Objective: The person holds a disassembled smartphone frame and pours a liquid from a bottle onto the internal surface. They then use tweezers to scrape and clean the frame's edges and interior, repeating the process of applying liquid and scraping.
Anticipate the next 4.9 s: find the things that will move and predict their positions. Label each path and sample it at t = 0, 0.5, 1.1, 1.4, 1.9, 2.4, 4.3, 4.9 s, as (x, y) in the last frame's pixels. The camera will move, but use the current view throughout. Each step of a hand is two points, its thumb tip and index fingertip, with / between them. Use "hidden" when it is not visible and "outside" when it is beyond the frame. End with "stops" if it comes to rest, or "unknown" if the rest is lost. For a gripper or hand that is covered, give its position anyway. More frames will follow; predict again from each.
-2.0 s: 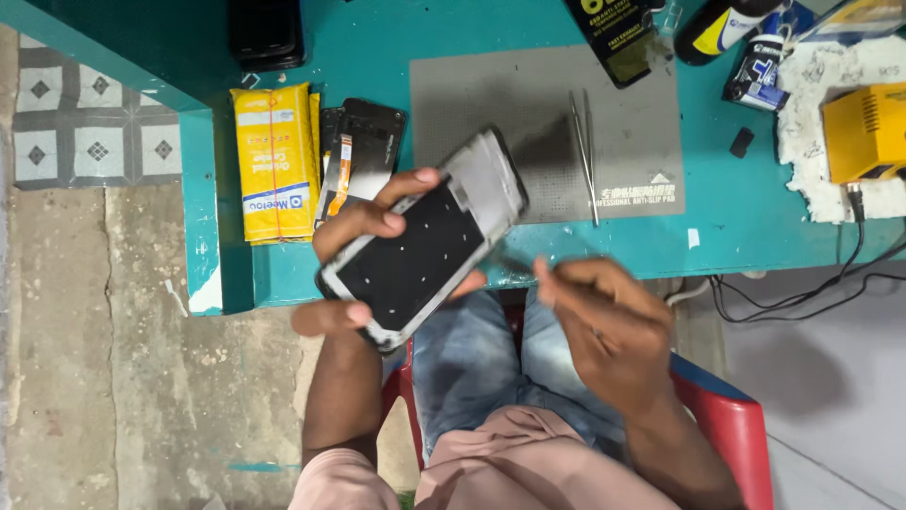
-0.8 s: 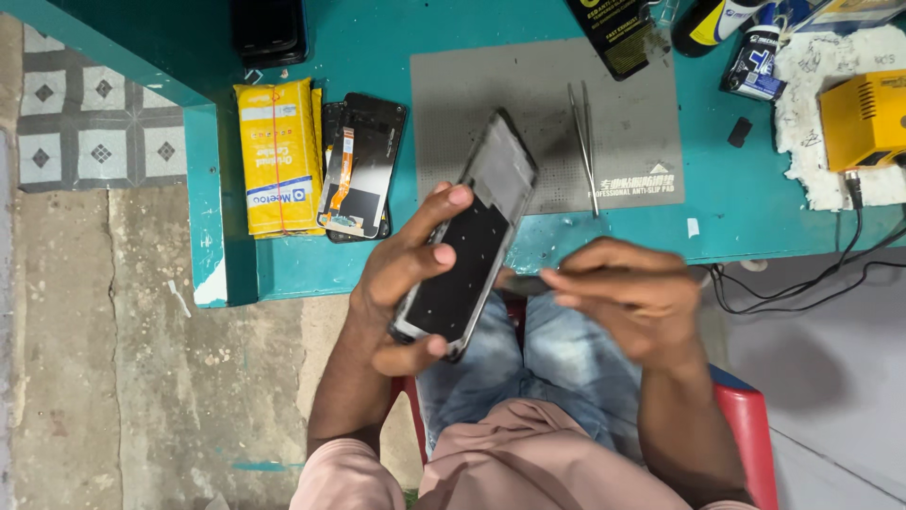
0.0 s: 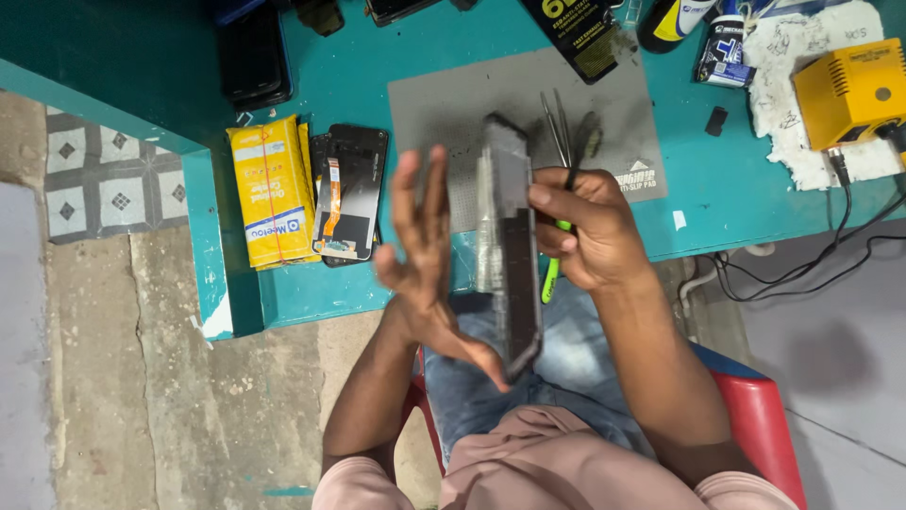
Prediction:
disassembled smartphone frame: (511, 248) (485, 259) (447, 251) (444, 247) (468, 260) (480, 274) (450, 201) (478, 223)
green and black toothbrush: (566, 220) (548, 222) (540, 270) (524, 307) (503, 224) (517, 237) (589, 54) (589, 54)
left hand: (510, 386)/(384, 249) (505, 383)/(446, 188) (497, 346)/(404, 207) (503, 343)/(402, 212) (512, 364)/(436, 231) (512, 374)/(452, 238) (495, 309)/(420, 158) (504, 311)/(469, 181)
right hand: (541, 193)/(522, 198) (512, 201)/(498, 199) (554, 291)/(555, 246) (546, 325)/(548, 299) (526, 246)/(528, 221) (546, 252)/(542, 246) (613, 44)/(621, 14) (596, 283)/(611, 245)

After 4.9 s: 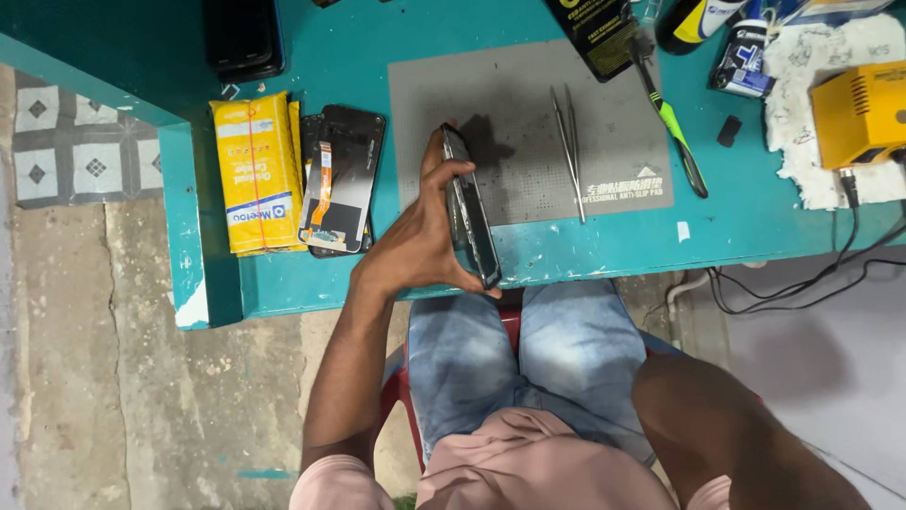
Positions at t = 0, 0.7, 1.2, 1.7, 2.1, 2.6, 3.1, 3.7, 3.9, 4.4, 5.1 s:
disassembled smartphone frame: (470, 207) (436, 250) (473, 276) (492, 296) (493, 297) (493, 301) (488, 290) (484, 284) (481, 284) (477, 275) (472, 263)
black bottle with label: (699, 20) outside (591, 91) (638, 69) (644, 64) (650, 77) (645, 99) (638, 123) (638, 132) (630, 157) (630, 178)
left hand: (493, 298)/(463, 162) (481, 360)/(378, 198) (496, 412)/(426, 216) (495, 428)/(449, 231) (490, 425)/(460, 234) (489, 430)/(460, 240) (492, 421)/(456, 230) (496, 415)/(455, 226) (496, 413)/(449, 221) (497, 406)/(443, 214) (497, 397)/(435, 206)
right hand: (588, 273)/(605, 235) (667, 23)/outside (598, 114)/(615, 58) (645, 87)/(599, 70) (624, 84)/(592, 75) (635, 99)/(593, 87) (626, 125)/(583, 116) (611, 157)/(578, 140) (616, 164)/(580, 148) (595, 187)/(569, 175) (594, 213)/(572, 202)

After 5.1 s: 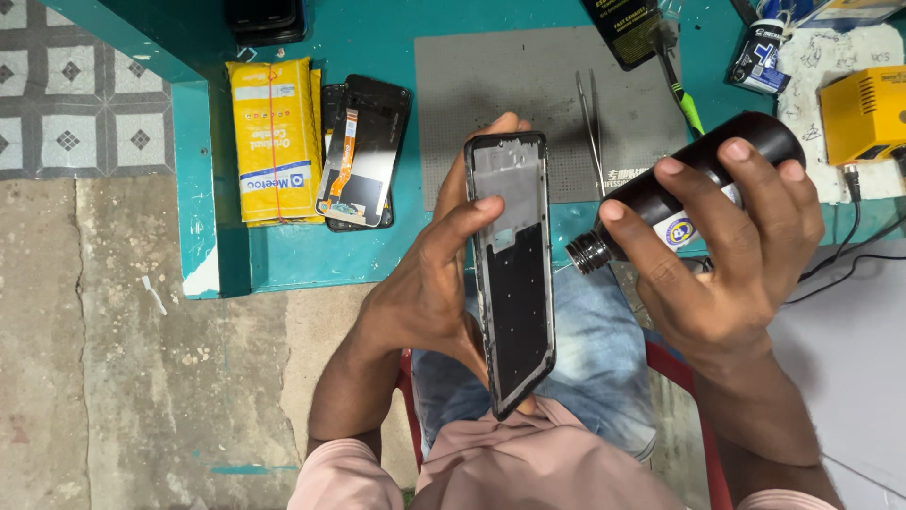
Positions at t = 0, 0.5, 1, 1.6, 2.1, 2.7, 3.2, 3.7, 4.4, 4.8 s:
disassembled smartphone frame: (511, 269) (508, 258) (496, 243) (485, 229) (479, 217) (474, 185) (484, 178) (482, 182) (474, 181) (472, 179)
black bottle with label: (685, 191) (677, 206) (668, 215) (660, 227) (655, 236) (759, 113) (754, 71) (700, 78) stops
metal tweezers: (590, 137) (590, 137) (590, 137) (590, 137) (590, 137) (590, 137) (590, 137) (590, 137) (631, 155) (621, 168)
left hand: (519, 411)/(492, 205) (523, 397)/(485, 193) (524, 388)/(465, 179) (521, 374)/(448, 162) (519, 359)/(440, 151) (512, 296)/(449, 121) (512, 274)/(478, 128) (509, 276)/(474, 131) (502, 281)/(468, 136) (504, 278)/(466, 133)
right hand: (627, 225)/(608, 212) (613, 239)/(599, 226) (607, 250)/(592, 237) (605, 264)/(588, 246) (615, 264)/(591, 251) (698, 142)/(789, 86) (701, 106)/(779, 59) (617, 166)/(663, 139) (611, 193)/(628, 183) (603, 184)/(604, 165)

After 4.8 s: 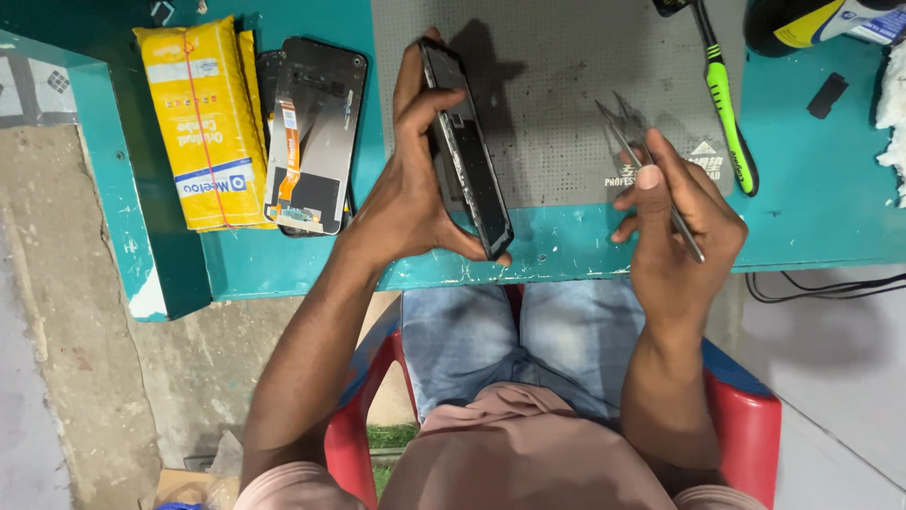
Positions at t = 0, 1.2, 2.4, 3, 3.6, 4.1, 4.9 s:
disassembled smartphone frame: (466, 149) (464, 112) (481, 111) (484, 114) (471, 117) stops
metal tweezers: (653, 181) (621, 193) (597, 271) (576, 250) (594, 265) (594, 265) (590, 257)
left hand: (505, 265)/(453, 92) (504, 239)/(446, 53) (511, 241)/(473, 43) (510, 230)/(479, 48) (507, 221)/(459, 47) (508, 223)/(458, 50) (512, 227)/(463, 45)
right hand: (640, 169)/(651, 134) (604, 189)/(613, 161) (562, 266)/(571, 238) (544, 252)/(553, 219) (558, 263)/(566, 231) (553, 265)/(564, 233) (551, 259)/(560, 222)

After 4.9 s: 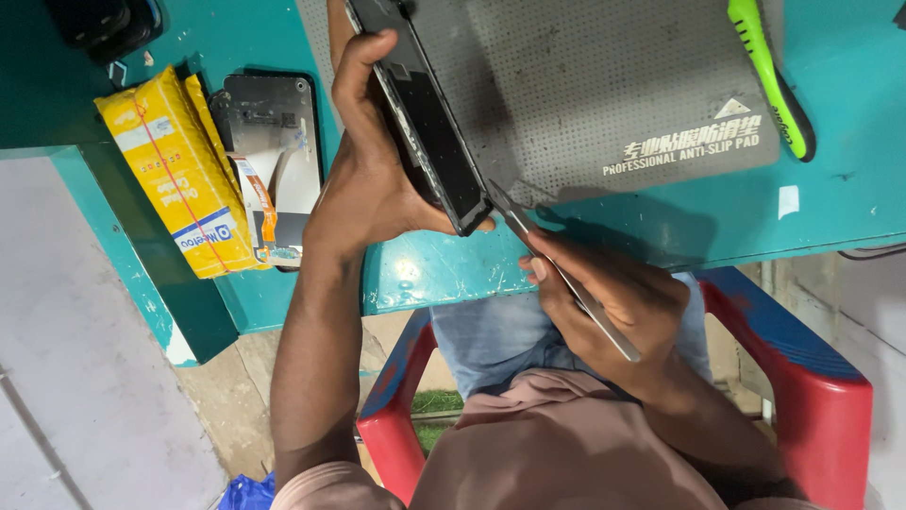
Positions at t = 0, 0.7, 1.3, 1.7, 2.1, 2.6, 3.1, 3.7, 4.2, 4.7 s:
metal tweezers: (563, 272) (565, 268) (559, 257) (547, 240) (555, 234) (571, 271) (575, 283) (576, 277) (561, 273) (536, 218)
right hand: (535, 263)/(536, 224) (536, 263)/(539, 224) (518, 245)/(523, 209) (519, 230)/(518, 192) (523, 226)/(523, 190) (537, 263)/(537, 223) (544, 277)/(545, 234) (543, 271)/(544, 232) (527, 258)/(528, 218) (512, 221)/(512, 179)

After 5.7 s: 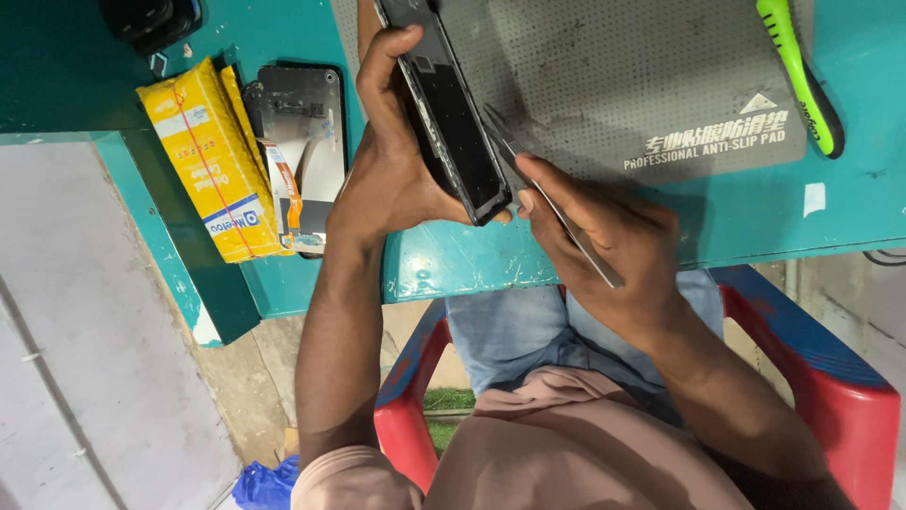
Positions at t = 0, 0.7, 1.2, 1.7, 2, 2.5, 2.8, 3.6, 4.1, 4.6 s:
metal tweezers: (553, 203) (522, 145) (498, 98) (499, 83) (497, 80) (520, 122) (545, 170) (575, 256) (582, 259) (608, 258)
left hand: (513, 221)/(394, 43) (507, 184)/(393, 42) (510, 217)/(395, 39) stops
right hand: (525, 202)/(523, 158) (496, 152)/(491, 102) (484, 121)/(473, 62) (478, 105)/(466, 42) (469, 88)/(461, 29) (494, 126)/(478, 59) (518, 174)/(503, 115) (544, 249)/(545, 194) (556, 256)/(557, 208) (579, 253)/(584, 206)

